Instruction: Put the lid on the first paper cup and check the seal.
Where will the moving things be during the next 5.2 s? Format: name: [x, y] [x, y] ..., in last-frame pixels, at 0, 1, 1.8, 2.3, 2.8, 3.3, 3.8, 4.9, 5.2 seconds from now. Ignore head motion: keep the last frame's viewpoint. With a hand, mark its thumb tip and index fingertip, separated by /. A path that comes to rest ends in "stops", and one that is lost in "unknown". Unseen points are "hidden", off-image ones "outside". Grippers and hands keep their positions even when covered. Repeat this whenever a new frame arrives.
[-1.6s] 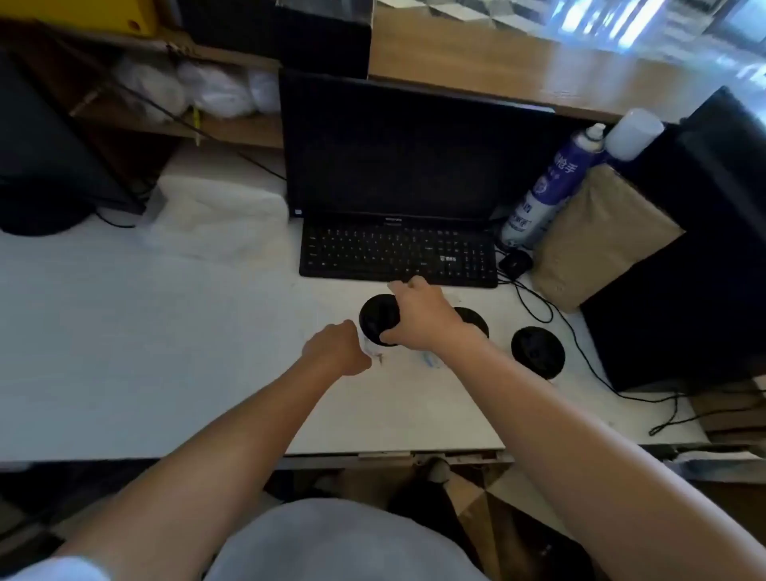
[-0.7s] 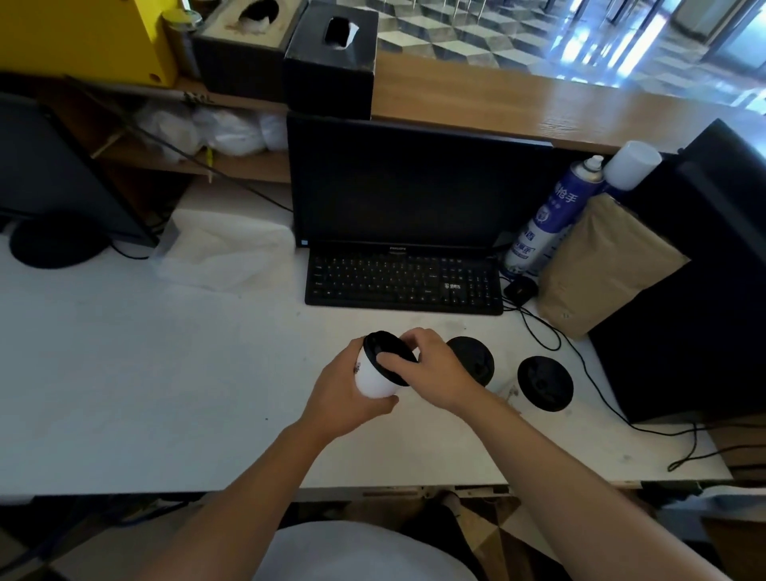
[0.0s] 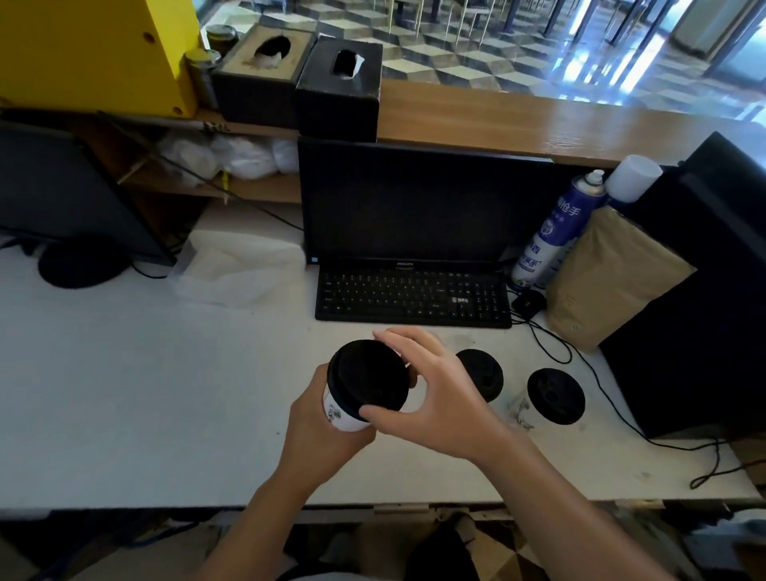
white paper cup with black lid: [360, 386] [343, 377] [431, 288] [417, 268] [374, 288] [369, 308] [385, 318] [370, 328] [379, 326]
left hand: [381, 419]/[354, 368] [360, 419]/[341, 367] [440, 350]/[434, 303] [422, 321]/[419, 268] [419, 315]/[356, 258] [410, 337]/[355, 273] [404, 358]/[370, 297] [403, 358]/[350, 302] [413, 358]/[362, 299]
right hand: [364, 404]/[374, 328] [327, 385]/[344, 319] [452, 228]/[435, 227] [424, 199]/[424, 214] [372, 293]/[378, 218] [396, 318]/[371, 235] [384, 295]/[393, 270] [376, 303]/[375, 272] [410, 286]/[379, 305]

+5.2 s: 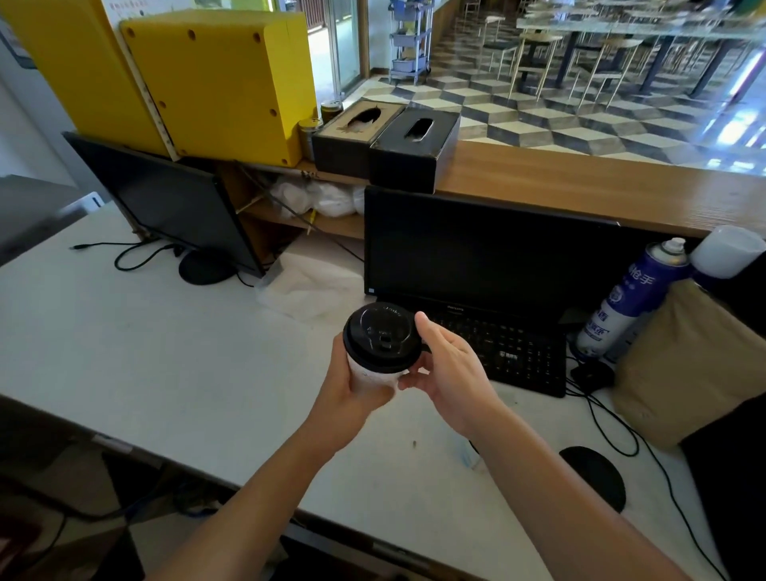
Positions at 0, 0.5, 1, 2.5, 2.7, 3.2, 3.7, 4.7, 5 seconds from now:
white paper cup with black lid: [381, 349] [379, 400] [379, 414] [375, 418] [375, 418] [374, 416] [375, 416] [371, 426] [372, 427]
left hand: [405, 386]/[375, 324] [353, 374]/[379, 378] [348, 397]/[373, 389] [343, 406]/[351, 416] [343, 403]/[351, 414] [343, 401]/[349, 406] [353, 404]/[365, 388] [337, 409]/[340, 413] [339, 409]/[345, 412]
right hand: [414, 318]/[384, 330] [406, 382]/[385, 379] [407, 401]/[390, 397] [403, 403]/[384, 400] [400, 402]/[384, 400] [403, 399]/[389, 404] [402, 394]/[393, 402] [397, 403]/[383, 411] [400, 404]/[385, 412]

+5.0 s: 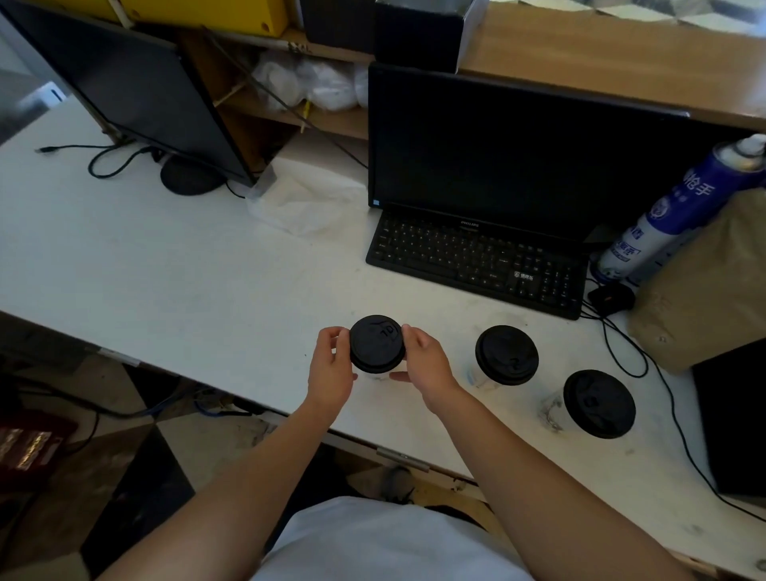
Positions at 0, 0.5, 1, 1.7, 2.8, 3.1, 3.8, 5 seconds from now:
white paper cup with black lid: [377, 347] [378, 347] [371, 350] [381, 326] [405, 256] [415, 255] [395, 307] [429, 253]
left hand: [342, 330]/[349, 333] [344, 328]/[354, 325] [335, 325]/[358, 333] [360, 378]/[318, 346] [374, 404]/[321, 347] [374, 405]/[322, 349] [369, 407]/[324, 347] [422, 277]/[433, 226]
right hand: [407, 325]/[390, 333] [406, 325]/[391, 332] [394, 329]/[379, 336] [379, 358]/[377, 305] [379, 289]/[360, 264] [405, 274]/[368, 240] [379, 346]/[399, 287] [437, 277]/[460, 216]

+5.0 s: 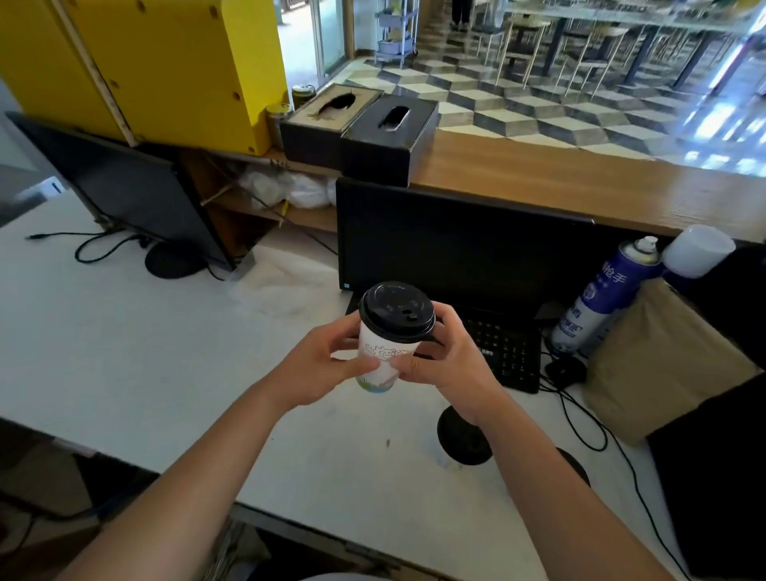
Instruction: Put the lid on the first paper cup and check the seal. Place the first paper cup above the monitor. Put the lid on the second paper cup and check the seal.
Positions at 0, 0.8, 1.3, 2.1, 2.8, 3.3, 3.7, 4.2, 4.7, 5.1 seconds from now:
white paper cup with black lid: [389, 335] [447, 204] [475, 116] [477, 130] [473, 150] stops
white paper cup with black lid: [462, 438] [462, 438] [462, 438] [462, 438] [462, 438] [462, 438] [450, 430] [403, 435] [380, 446] [399, 421]
left hand: [377, 361]/[386, 315] [431, 233]/[444, 190] [460, 137]/[468, 104] [469, 146]/[468, 136] [468, 201]/[472, 192] [430, 402]/[444, 373] [456, 476]/[445, 420] [397, 480]/[397, 430] [370, 505]/[390, 460] [389, 463]/[383, 410]
right hand: [390, 362]/[409, 307] [451, 232]/[476, 179] [471, 132]/[502, 92] [472, 151]/[493, 133] [505, 202]/[506, 199] [470, 412]/[479, 371] [440, 439]/[459, 411] [413, 402]/[431, 426] [392, 399]/[411, 415] [425, 379]/[434, 410]

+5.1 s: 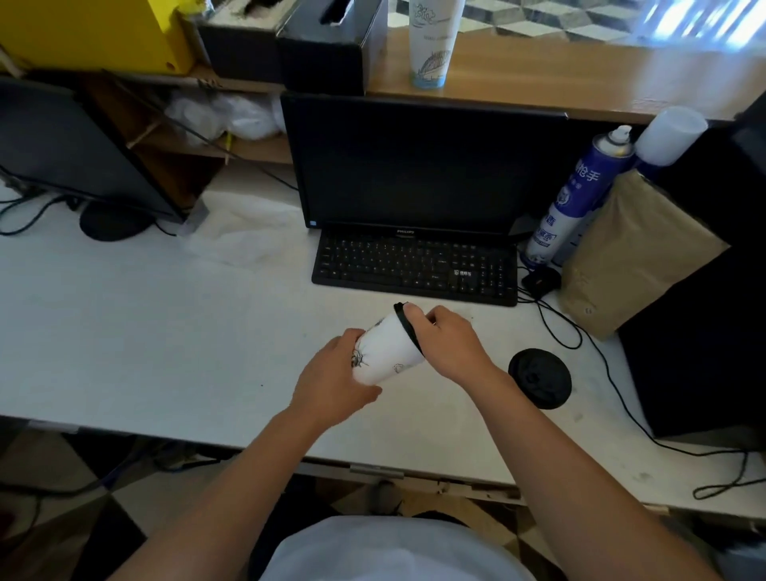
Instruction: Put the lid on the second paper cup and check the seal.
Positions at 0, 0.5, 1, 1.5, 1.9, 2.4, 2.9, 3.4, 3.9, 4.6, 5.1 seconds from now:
white paper cup with black lid: [387, 347] [390, 356] [392, 355] [384, 357] [383, 347] [384, 335] [384, 358] [377, 373] [379, 378] [379, 355] [384, 368]
left hand: [381, 387]/[369, 340] [385, 400]/[375, 350] [391, 397]/[377, 350] [388, 406]/[381, 355] [390, 399]/[386, 339] [375, 374]/[375, 315] [354, 343]/[373, 335] [357, 339]/[371, 326] [393, 381]/[368, 351] [385, 332]/[358, 327] [380, 332]/[356, 352]
right hand: [408, 301]/[420, 332] [405, 308]/[423, 340] [404, 318]/[412, 323] [391, 318]/[387, 302] [413, 304]/[381, 320] [423, 296]/[383, 308] [412, 334]/[387, 337] [370, 396]/[373, 343] [365, 421]/[370, 362] [357, 380]/[381, 334] [363, 391]/[384, 348]

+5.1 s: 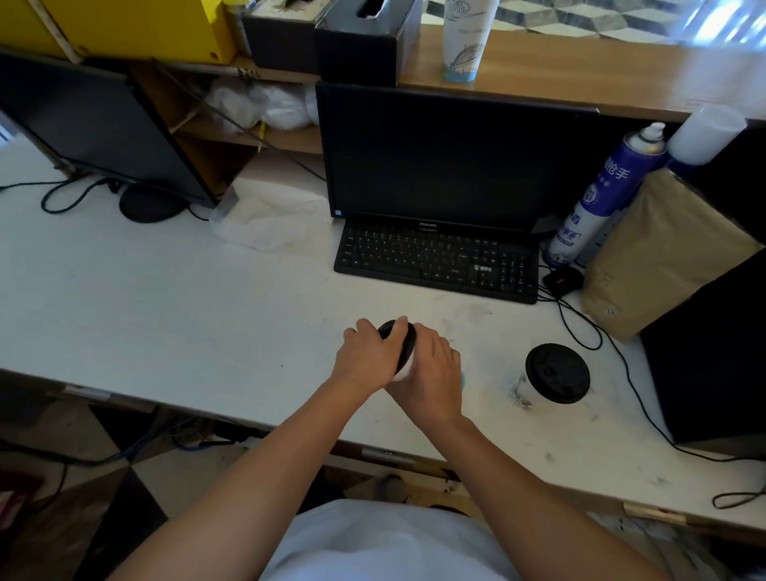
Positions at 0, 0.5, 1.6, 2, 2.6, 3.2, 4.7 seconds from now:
left hand: [400, 317]/[375, 336] [358, 340]/[367, 345] [373, 335]/[376, 347] [375, 338]/[385, 330] [364, 340]/[368, 348] [373, 336]/[378, 327] [372, 341]/[377, 333]
right hand: [380, 373]/[403, 333] [392, 384]/[403, 333] [431, 337]/[414, 342] [433, 337]/[423, 332] [424, 336]/[406, 333] [426, 331]/[413, 324] [420, 331]/[408, 334]

